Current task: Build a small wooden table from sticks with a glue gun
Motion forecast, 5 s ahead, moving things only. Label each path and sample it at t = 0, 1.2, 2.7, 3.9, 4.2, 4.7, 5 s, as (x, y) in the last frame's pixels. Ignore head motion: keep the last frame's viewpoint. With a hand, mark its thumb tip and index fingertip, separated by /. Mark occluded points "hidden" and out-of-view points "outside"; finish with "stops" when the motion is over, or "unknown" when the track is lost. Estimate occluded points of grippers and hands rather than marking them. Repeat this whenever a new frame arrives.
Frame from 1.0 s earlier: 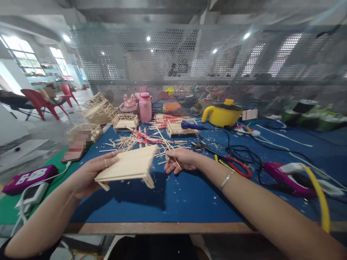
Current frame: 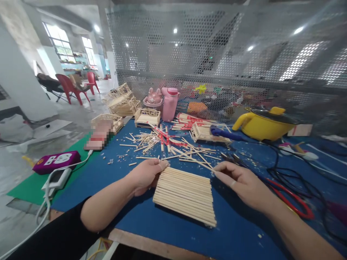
small slatted wooden stick table: (184, 195) (191, 197) (188, 201) (185, 203) stops
thin wooden stick: (202, 160) (197, 190) (189, 178) stops
left hand: (172, 160)/(171, 169) (163, 169)/(166, 174) (172, 166)/(170, 174) (172, 175)/(167, 177) stops
right hand: (214, 171)/(214, 176) (225, 183)/(222, 185) (216, 184)/(209, 189) (217, 188)/(212, 187) (214, 188)/(212, 188) (214, 186)/(206, 184) (214, 186)/(206, 185)

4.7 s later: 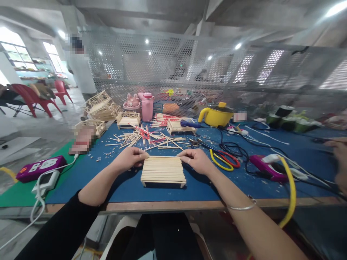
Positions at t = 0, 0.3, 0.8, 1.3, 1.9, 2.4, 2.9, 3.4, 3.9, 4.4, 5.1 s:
thin wooden stick: (164, 157) (163, 157) (163, 156) (163, 155) (172, 143) (162, 158) stops
left hand: (151, 156)/(148, 160) (151, 154)/(147, 159) (151, 153)/(146, 159) (148, 151)/(147, 154) (146, 147)/(148, 150) (143, 146)/(141, 155) (148, 156)/(145, 161) stops
right hand: (181, 158)/(177, 158) (181, 158)/(177, 159) (181, 158)/(177, 159) (181, 156)/(178, 155) (183, 149)/(182, 154) (177, 159)/(178, 161) (177, 159)/(175, 159) (177, 159)/(174, 160) (177, 158)/(174, 159) (178, 159)/(175, 159) (179, 159)/(178, 160)

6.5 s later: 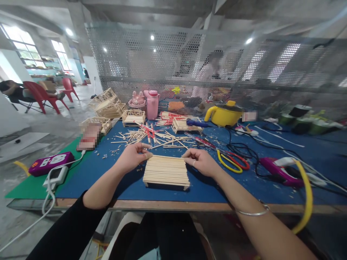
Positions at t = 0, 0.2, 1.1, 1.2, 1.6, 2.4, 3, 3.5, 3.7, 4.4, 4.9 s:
thin wooden stick: (167, 157) (167, 157) (176, 156) (174, 155) (177, 155) (167, 156) stops
left hand: (153, 155)/(151, 149) (154, 155)/(151, 149) (154, 153)/(156, 149) (154, 153)/(156, 149) (155, 153)/(155, 149) (149, 149)/(150, 146) (153, 154)/(151, 148) stops

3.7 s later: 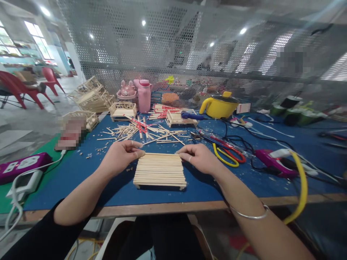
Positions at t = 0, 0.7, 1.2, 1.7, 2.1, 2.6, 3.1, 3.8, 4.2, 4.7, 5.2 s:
small slatted wooden stick table: (160, 171) (160, 171) (160, 171) (160, 171) (160, 171) (160, 171) (160, 171) (160, 171) (160, 171) (159, 172) (150, 152)
thin wooden stick: (161, 154) (161, 153) (161, 154) (162, 154) (161, 154) (160, 153) (160, 153) (162, 154) (163, 154) (181, 145) (155, 136)
left hand: (145, 152)/(142, 148) (143, 151)/(142, 140) (144, 152)/(142, 143) (146, 152)/(142, 146) (146, 151)/(142, 146) (145, 152)/(142, 146) (143, 148)/(141, 137) (147, 153)/(144, 144) (147, 153)/(143, 145) (156, 155)/(157, 150) (165, 165)/(156, 162)
right hand: (180, 155)/(176, 157) (180, 154)/(176, 157) (180, 155)/(177, 157) (181, 155)/(180, 153) (180, 155)/(176, 152) (180, 155)/(178, 157) (181, 156)/(178, 157) (180, 156)/(180, 158) (184, 158)/(178, 154) (195, 166)/(195, 171) (173, 144)/(171, 146)

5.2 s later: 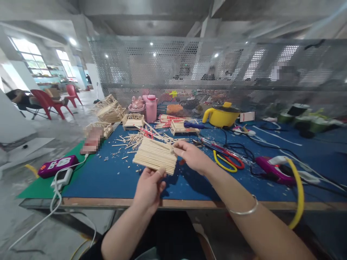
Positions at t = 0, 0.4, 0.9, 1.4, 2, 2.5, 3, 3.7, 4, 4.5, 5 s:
small slatted wooden stick table: (156, 156) (169, 163) stops
thin wooden stick: (160, 143) (174, 141) (169, 163) (170, 166) (169, 172) stops
left hand: (167, 166)/(161, 164) (173, 193)/(166, 177) (153, 172)/(154, 163) (156, 172)/(152, 160) (153, 174)/(151, 167) (149, 171)/(150, 170) (149, 171)/(151, 170) (150, 172)/(151, 166) (150, 170)/(152, 168) (150, 170)/(152, 169) (148, 171)/(142, 157)
right hand: (174, 149)/(172, 151) (186, 150)/(186, 151) (189, 167)/(186, 169) (189, 170)/(187, 171) (192, 173)/(188, 174) (191, 173)/(189, 174) (190, 175)/(189, 178) (189, 174)/(188, 176) (190, 173)/(188, 176) (189, 175)/(185, 175) (188, 173)/(184, 172)

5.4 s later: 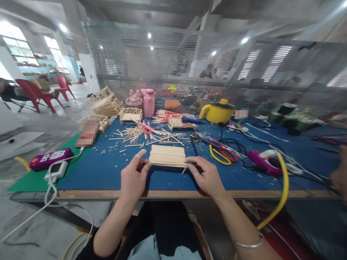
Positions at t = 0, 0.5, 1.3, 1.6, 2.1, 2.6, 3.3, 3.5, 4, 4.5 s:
thin wooden stick: (168, 164) (167, 165) (167, 164) (168, 164) (169, 164) (169, 165) (169, 164) (169, 164) (157, 169) (154, 131)
left hand: (149, 162)/(145, 151) (149, 161)/(147, 153) (149, 162)/(148, 154) (149, 162)/(146, 152) (151, 161)/(147, 153) (149, 162)/(149, 155) (150, 162)/(149, 155) (150, 162)/(149, 154) (175, 171)/(175, 176) (167, 143)/(164, 152)
right hand: (189, 164)/(185, 162) (183, 171)/(185, 166) (188, 167)/(184, 167) (188, 166)/(183, 165) (189, 165)/(186, 164) (189, 165)/(188, 167) (191, 165)/(188, 167) (191, 164)/(188, 166) (186, 172)/(179, 170) (202, 141)/(201, 147)

